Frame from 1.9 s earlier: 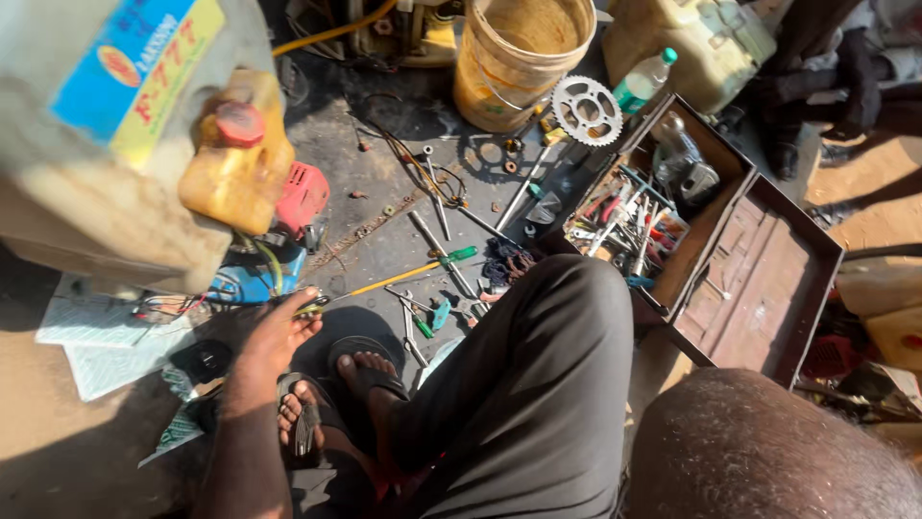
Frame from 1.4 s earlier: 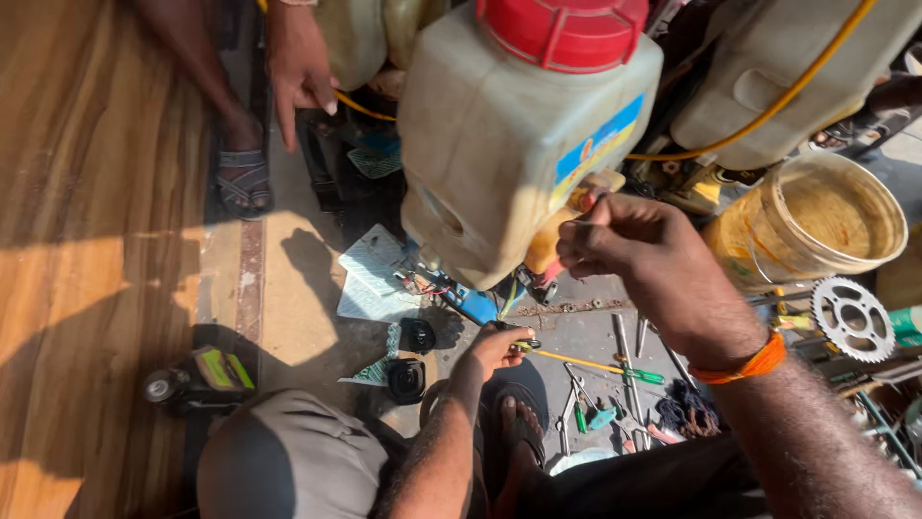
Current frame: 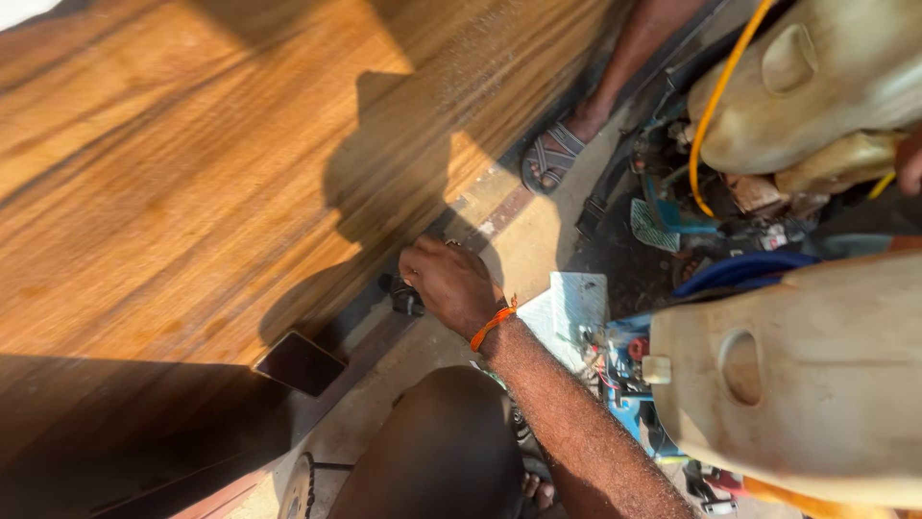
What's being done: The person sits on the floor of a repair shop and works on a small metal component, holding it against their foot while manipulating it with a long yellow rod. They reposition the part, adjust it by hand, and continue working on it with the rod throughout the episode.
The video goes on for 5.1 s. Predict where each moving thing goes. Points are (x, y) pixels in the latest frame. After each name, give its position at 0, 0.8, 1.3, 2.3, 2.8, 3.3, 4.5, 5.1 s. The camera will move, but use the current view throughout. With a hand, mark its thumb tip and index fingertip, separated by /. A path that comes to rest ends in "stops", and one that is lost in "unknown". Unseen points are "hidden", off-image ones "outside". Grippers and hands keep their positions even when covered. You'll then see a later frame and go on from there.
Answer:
small metal component with yellow tubes: hidden (628, 491) (609, 479) (599, 475) (604, 476) (599, 479) (606, 477) (612, 486)
left hand: (661, 442)/(653, 441) (635, 480)/(630, 485) (617, 465)/(614, 474) (605, 450)/(608, 469) (613, 454)/(614, 472) (607, 458)/(605, 475) (618, 472)/(614, 474) (618, 486)/(616, 483)
right hand: (407, 281)/(406, 267) outside/(674, 518) (658, 515)/(666, 508) outside/(657, 502) outside/(663, 501) (651, 516)/(658, 507) outside/(646, 512) (637, 518)/outside

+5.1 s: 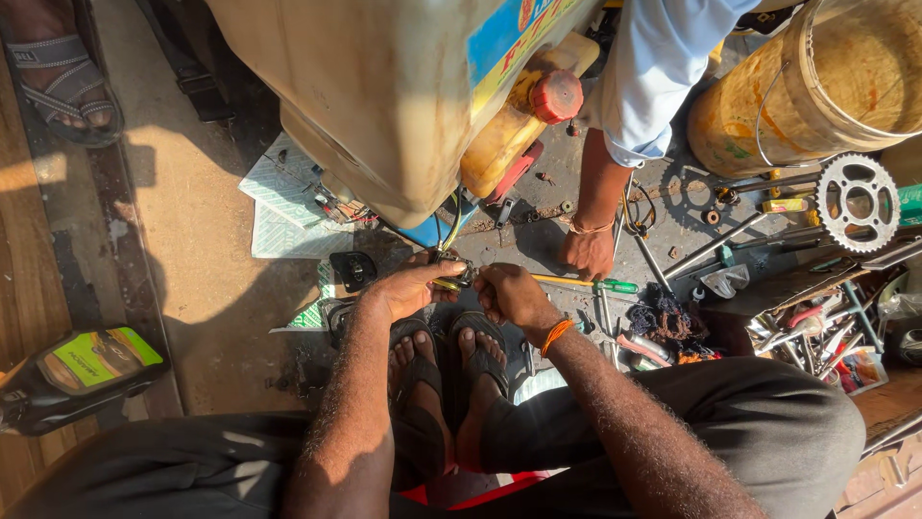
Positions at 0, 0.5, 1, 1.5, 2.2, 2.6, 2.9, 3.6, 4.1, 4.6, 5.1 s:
small metal component with yellow tubes: (454, 271) (446, 273) (446, 270) (398, 252) (418, 249) (431, 242) (434, 241) (441, 243) stops
long yellow screwdriver with green handle: (556, 280) (556, 280) (532, 277) (547, 271) (531, 363) (523, 368) (520, 365) (518, 367) (536, 367) (534, 369) (530, 361)
left hand: (455, 267)/(457, 264) (451, 266)/(451, 261) (436, 260)/(450, 255) (359, 230)/(391, 228) (394, 228)/(405, 221) (395, 216)/(413, 220) (403, 217)/(417, 225) (408, 219)/(426, 224) (409, 217)/(433, 219) (414, 218)/(432, 221) (417, 216)/(435, 216)
right hand: (482, 273)/(481, 287) (467, 281)/(474, 280) (531, 269)/(540, 273) (577, 300)/(578, 288) (571, 430)/(577, 401) (569, 435)/(573, 395) (563, 428)/(572, 390) (573, 422)/(565, 395) (600, 394)/(576, 411) (591, 411)/(581, 405) (591, 406)/(582, 389)

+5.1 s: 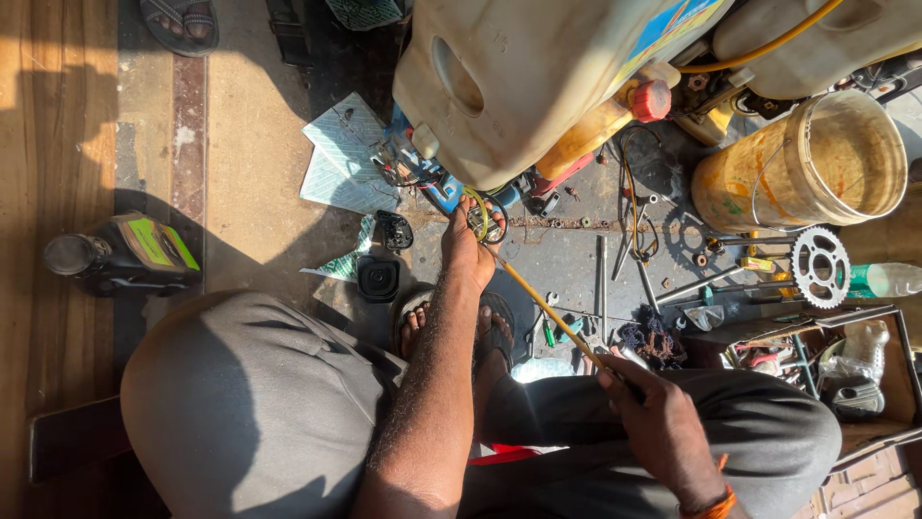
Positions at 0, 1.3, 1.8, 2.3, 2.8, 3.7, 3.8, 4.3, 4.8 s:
long yellow screwdriver with green handle: (563, 327) (566, 341) (564, 330) (546, 325) (546, 326) (565, 309) (560, 308) (554, 325) (574, 315)
right hand: (611, 373)/(602, 361) (606, 373)/(593, 383) (594, 388)/(589, 380) (591, 384)/(589, 370) (578, 370)/(560, 381) (621, 386)/(600, 328) (617, 388)/(589, 328) (580, 370)/(580, 341) (598, 375)/(602, 339)

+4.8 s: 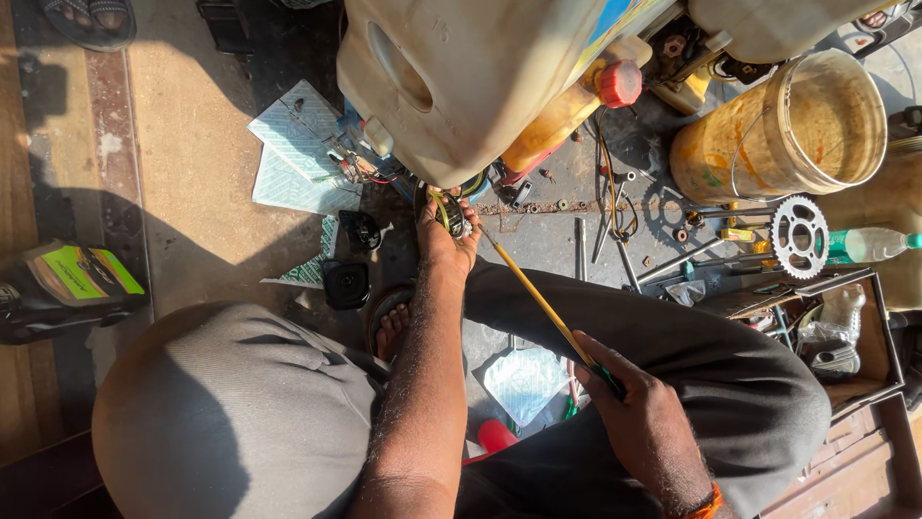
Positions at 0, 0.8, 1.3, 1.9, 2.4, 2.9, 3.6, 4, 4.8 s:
right hand: (575, 373)/(578, 334) (571, 366)/(572, 327) (573, 367)/(571, 319) (574, 365)/(578, 325) (593, 367)/(577, 318) (598, 334)/(592, 334) (580, 333)/(594, 326) (577, 333)/(579, 337) (587, 335)/(578, 341)

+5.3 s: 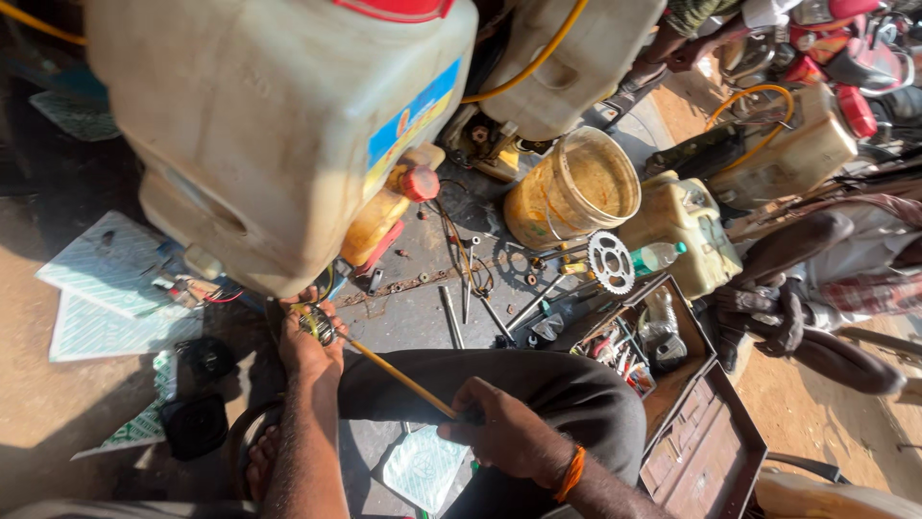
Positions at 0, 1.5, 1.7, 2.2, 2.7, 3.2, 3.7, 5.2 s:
long yellow screwdriver with green handle: (413, 386) (424, 388) (419, 380) (423, 383) (407, 374) (413, 393) (405, 413) (402, 397)
right hand: (458, 400)/(463, 403) (443, 421)/(444, 417) (459, 416)/(463, 391) (460, 427)/(459, 397) (448, 419)/(444, 393) (444, 411)/(426, 407) (441, 458)/(437, 430) (453, 456)/(430, 411)

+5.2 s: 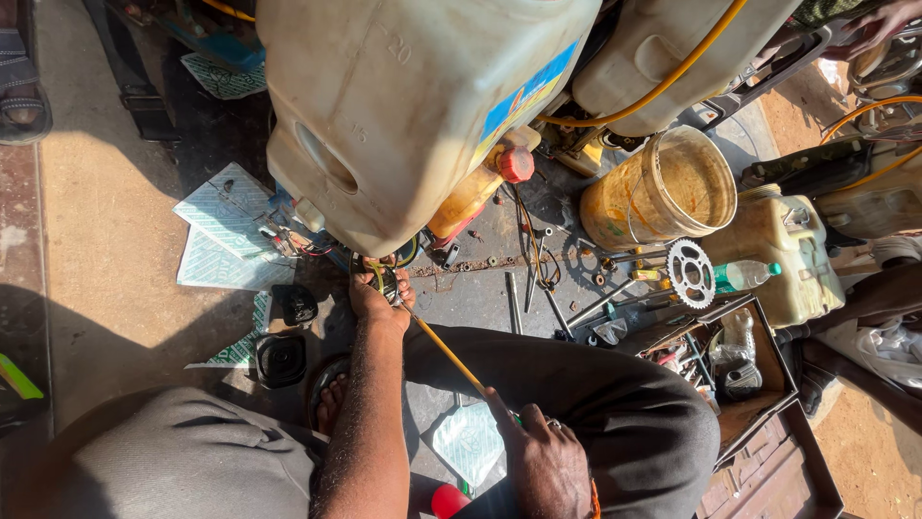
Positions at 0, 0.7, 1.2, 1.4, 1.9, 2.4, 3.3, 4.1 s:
long yellow screwdriver with green handle: (464, 369) (491, 368) (486, 377) (474, 375) (476, 377) (477, 380) (483, 376) (481, 372)
right hand: (506, 435)/(489, 388) (517, 399)/(522, 380) (525, 390)/(518, 409) (509, 414)/(516, 412) (510, 393)/(501, 398) (503, 402)/(500, 413) (508, 404)/(511, 396) (517, 390)/(514, 393)

